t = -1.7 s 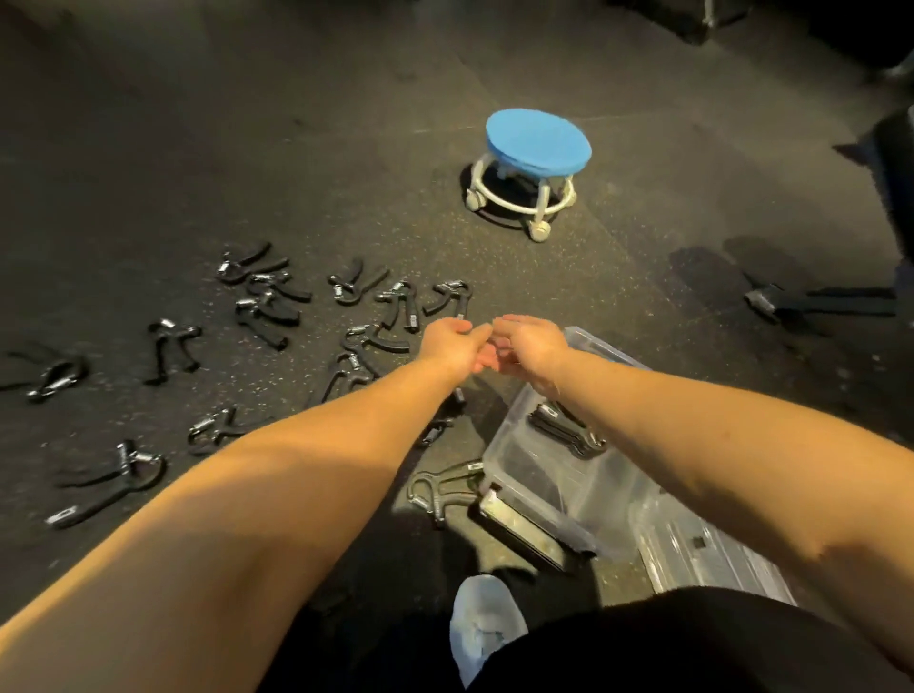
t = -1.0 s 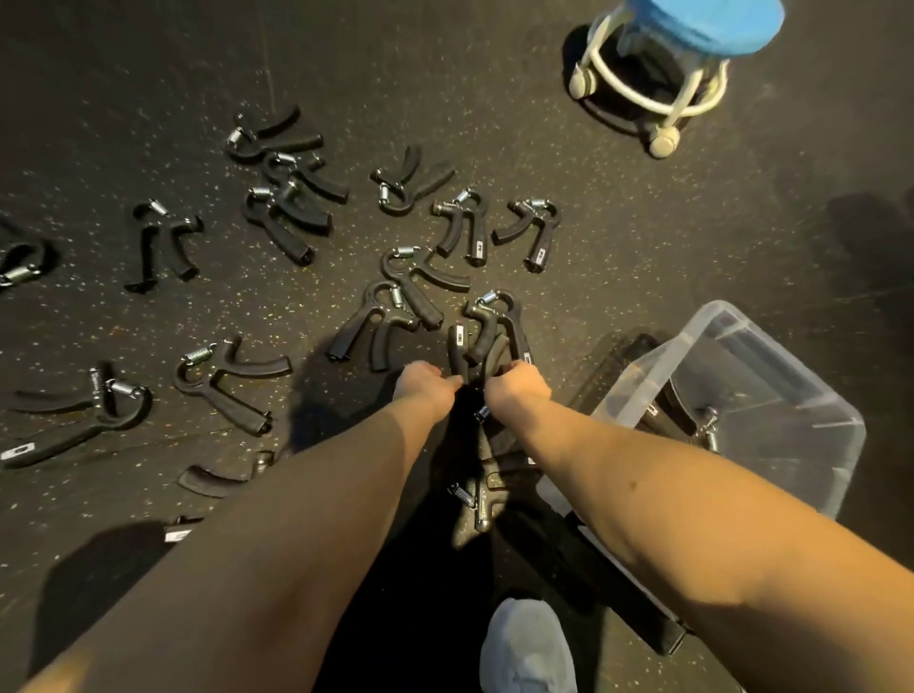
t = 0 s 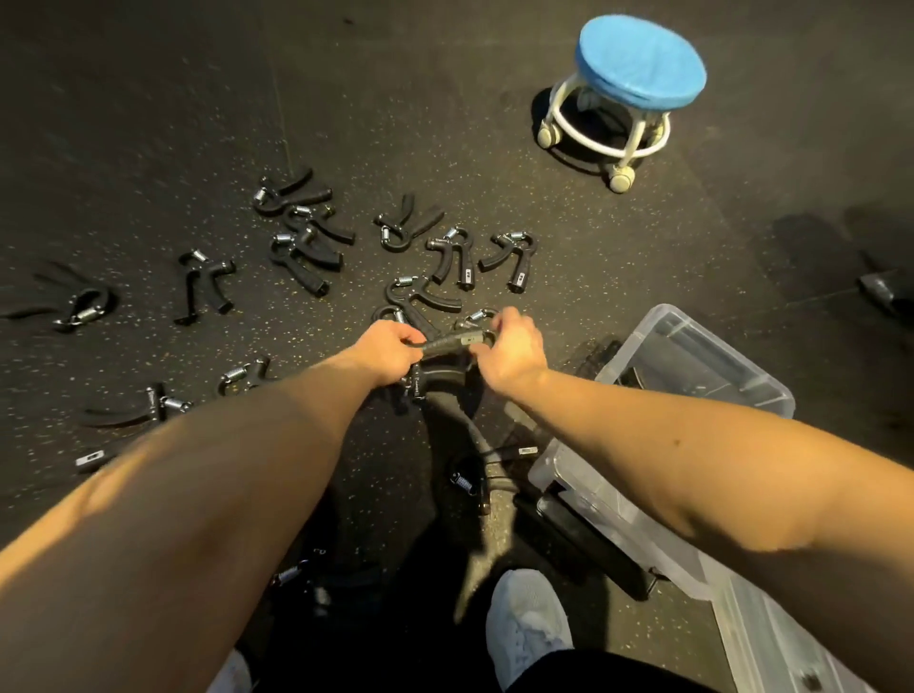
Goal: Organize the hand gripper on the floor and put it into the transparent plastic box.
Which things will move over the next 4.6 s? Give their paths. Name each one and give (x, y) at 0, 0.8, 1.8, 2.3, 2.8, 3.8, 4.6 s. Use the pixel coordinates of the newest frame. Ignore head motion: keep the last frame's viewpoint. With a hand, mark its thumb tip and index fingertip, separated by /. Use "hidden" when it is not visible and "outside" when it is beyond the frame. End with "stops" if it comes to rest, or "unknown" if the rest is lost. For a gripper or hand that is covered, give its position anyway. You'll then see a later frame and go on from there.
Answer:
black hand gripper: (440, 360) (559, 328) (677, 412) (643, 416) (637, 413) (641, 413) (651, 406)
left hand: (420, 354)/(428, 354) (571, 328)/(497, 280) (651, 402)/(665, 405) (617, 412)/(611, 415) (617, 404)/(598, 389) (614, 403)/(604, 393) (639, 406)/(625, 412)
right hand: (478, 346)/(492, 326) (605, 340)/(617, 359) (715, 435)/(714, 439) unknown

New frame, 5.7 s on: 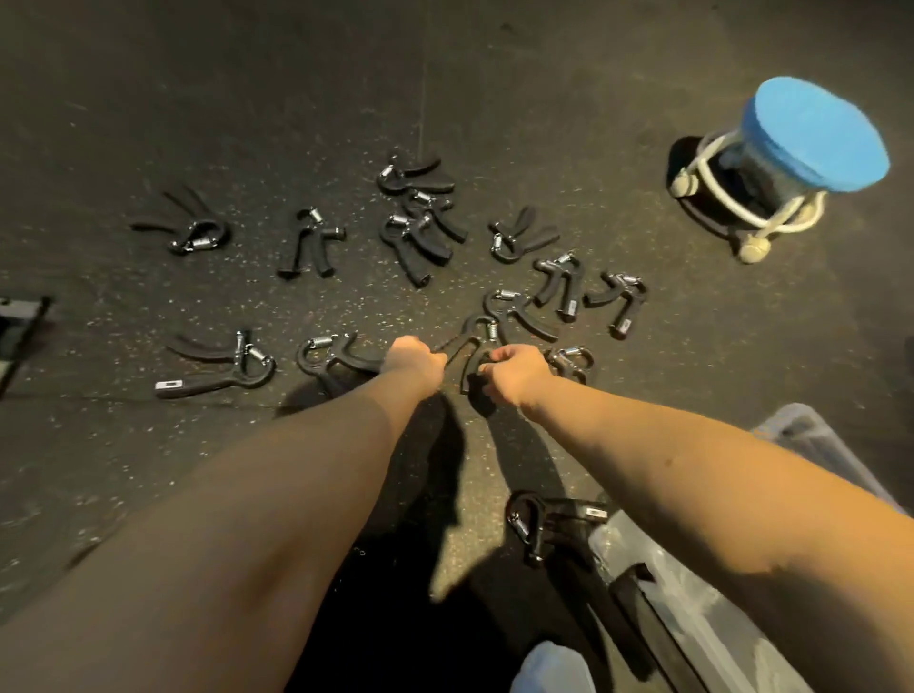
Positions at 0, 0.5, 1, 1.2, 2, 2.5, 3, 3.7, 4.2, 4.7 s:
black hand gripper: (471, 346) (469, 349) (524, 330) (583, 320) (755, 390) (820, 515) (781, 528) (757, 519) (759, 515) (765, 515)
left hand: (444, 354)/(429, 356) (446, 360)/(433, 354) (498, 337)/(491, 337) (560, 321)/(555, 307) (731, 411)/(696, 358) (791, 493)/(764, 467) (756, 519)/(726, 488) (734, 503)/(725, 482) (720, 508)/(733, 465) (749, 535)/(734, 489)
right hand: (485, 374)/(486, 367) (460, 373)/(479, 381) (512, 359)/(526, 376) (609, 332)/(614, 347) (822, 453)/(828, 434) (869, 591)/(891, 592) (839, 590)/(863, 601) (789, 570)/(807, 584) (777, 556)/(775, 549) (767, 565)/(800, 568)

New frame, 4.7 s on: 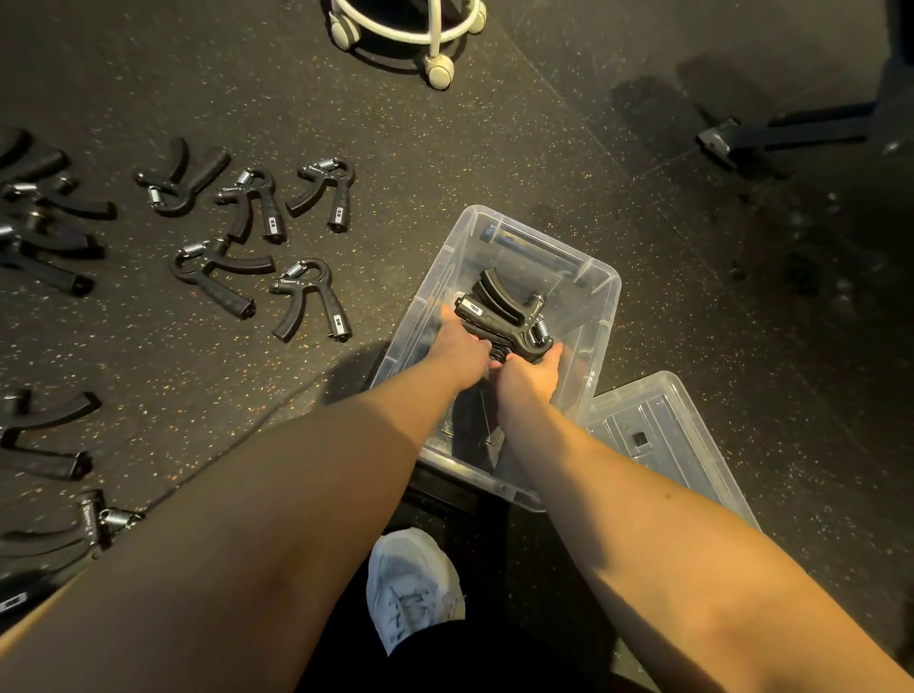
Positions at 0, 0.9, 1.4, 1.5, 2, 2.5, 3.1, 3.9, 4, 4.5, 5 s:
black hand gripper: hidden hidden (51, 544) (53, 544) (49, 519) (59, 317) (398, 214) (515, 323) (514, 321) (515, 318) (515, 311)
left hand: (481, 347)/(463, 316) (132, 364)/(126, 352) (60, 514)/(45, 498) (52, 529)/(51, 501) (36, 496)/(57, 493) (5, 298)/(72, 335) (372, 243)/(362, 216) (483, 329)/(460, 310) (479, 326)/(464, 306) (468, 325)/(470, 296) (477, 316)/(479, 301)
right hand: (513, 361)/(544, 346) (172, 372)/(199, 360) (104, 529)/(135, 502) (105, 540)/(138, 516) (129, 490)/(125, 486) (189, 273)/(195, 275) (473, 225)/(465, 217) (538, 352)/(538, 336) (536, 348)/(540, 337) (530, 352)/(557, 352) (525, 350)/(555, 347)

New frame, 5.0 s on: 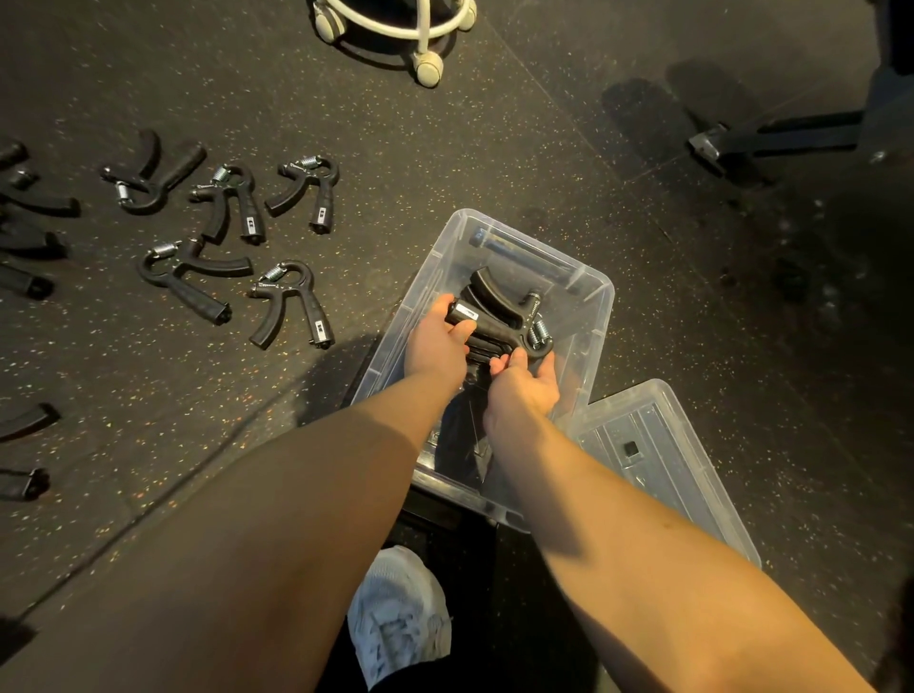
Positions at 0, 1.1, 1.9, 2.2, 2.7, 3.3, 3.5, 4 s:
black hand gripper: (20, 451) (20, 451) (20, 451) outside outside (145, 285) (264, 233) (480, 319)
left hand: (465, 323)/(467, 308) (341, 285)/(325, 258) (73, 487)/(55, 469) outside outside (130, 302)/(126, 316) (260, 262)/(253, 277) (430, 334)/(424, 352)
right hand: (514, 358)/(545, 355) (396, 255)/(430, 243) (99, 505)/(122, 470) (13, 504)/(31, 472) outside/(22, 484) (152, 351)/(190, 351) (274, 323)/(335, 325) (528, 303)/(540, 320)

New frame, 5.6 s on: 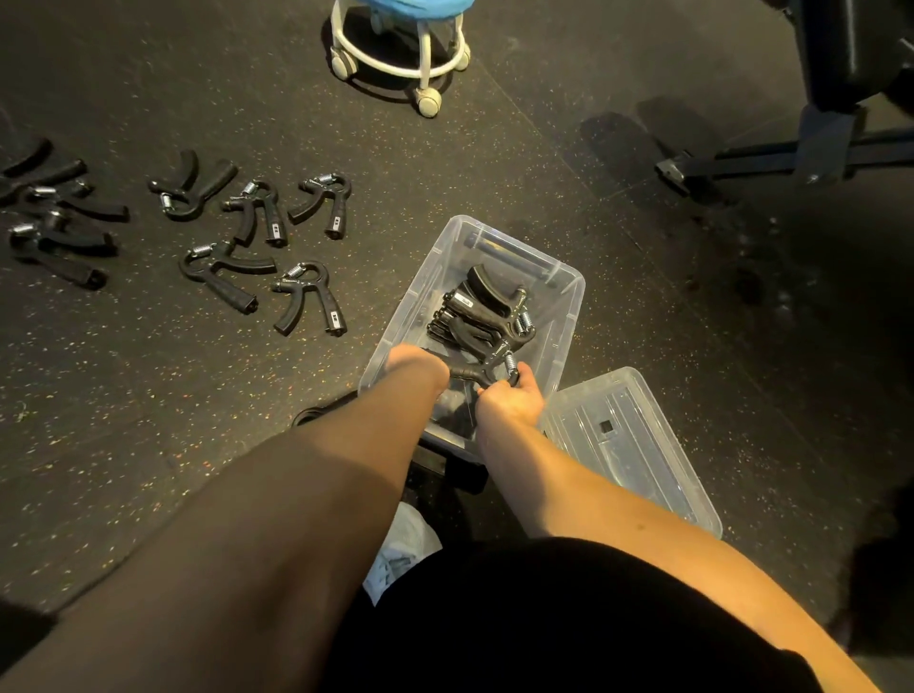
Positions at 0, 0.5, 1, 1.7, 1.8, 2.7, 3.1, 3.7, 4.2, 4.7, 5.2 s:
black hand gripper: (478, 360) (475, 359) (484, 358) (483, 362) (483, 361) (476, 361) (469, 363) (469, 363) (471, 360) (464, 379) (461, 385)
left hand: (438, 368)/(433, 363) (453, 378)/(429, 363) (437, 370)/(430, 352) (408, 376)/(416, 372) (417, 374)/(421, 366) (433, 367)/(412, 339) unknown
right hand: (500, 387)/(525, 366) (485, 396)/(510, 362) (501, 395)/(525, 368) (506, 394)/(522, 364) (496, 397)/(514, 362) (484, 400)/(513, 368) (469, 401)/(498, 365) (467, 400)/(489, 371) (466, 393)/(493, 370) (468, 401)/(483, 381) (463, 407)/(495, 386)

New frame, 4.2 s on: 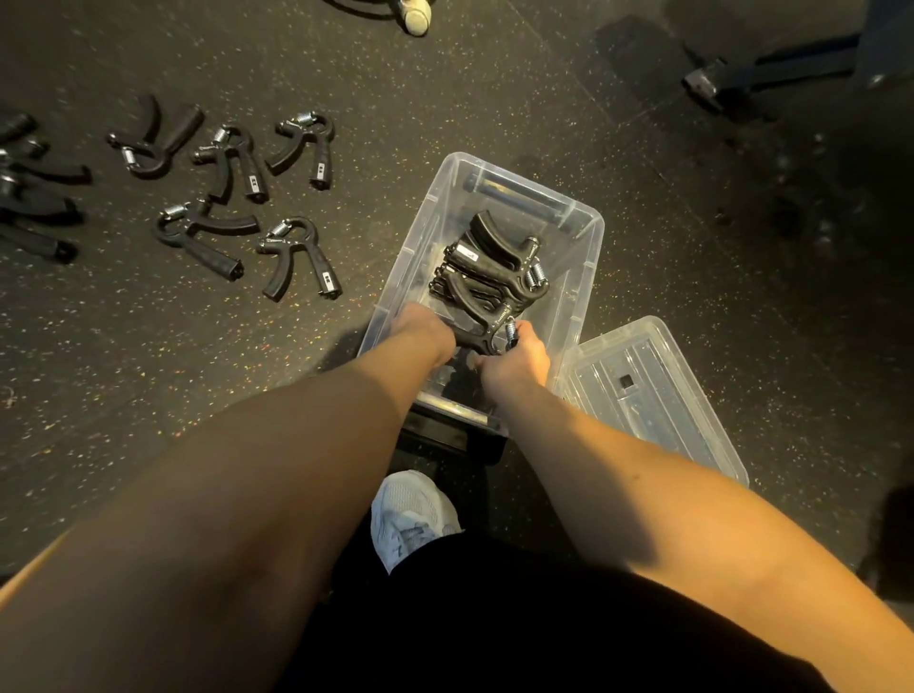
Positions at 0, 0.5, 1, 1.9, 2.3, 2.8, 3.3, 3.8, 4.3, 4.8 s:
black hand gripper: (478, 320) (471, 340) (469, 346) stops
black hand gripper: (317, 396) (317, 396) (317, 396) (317, 396) (317, 396) (317, 400) (279, 386) (225, 293) (322, 245) (443, 290)
left hand: (435, 339)/(424, 333) (434, 364)/(434, 368) (427, 364)/(418, 342) (379, 283)/(389, 270) (238, 386)/(236, 385) (296, 397)/(289, 390) (261, 382)/(259, 376) (206, 274)/(222, 294) (310, 228)/(318, 226) (395, 275)/(414, 289)
right hand: (474, 355)/(503, 329) (477, 363)/(493, 341) (472, 370)/(505, 345) (411, 283)/(409, 260) (249, 359)/(260, 355) (336, 380)/(326, 366) (296, 359)/(293, 348) (249, 299)/(266, 286) (332, 255)/(374, 258) (494, 276)/(496, 280)

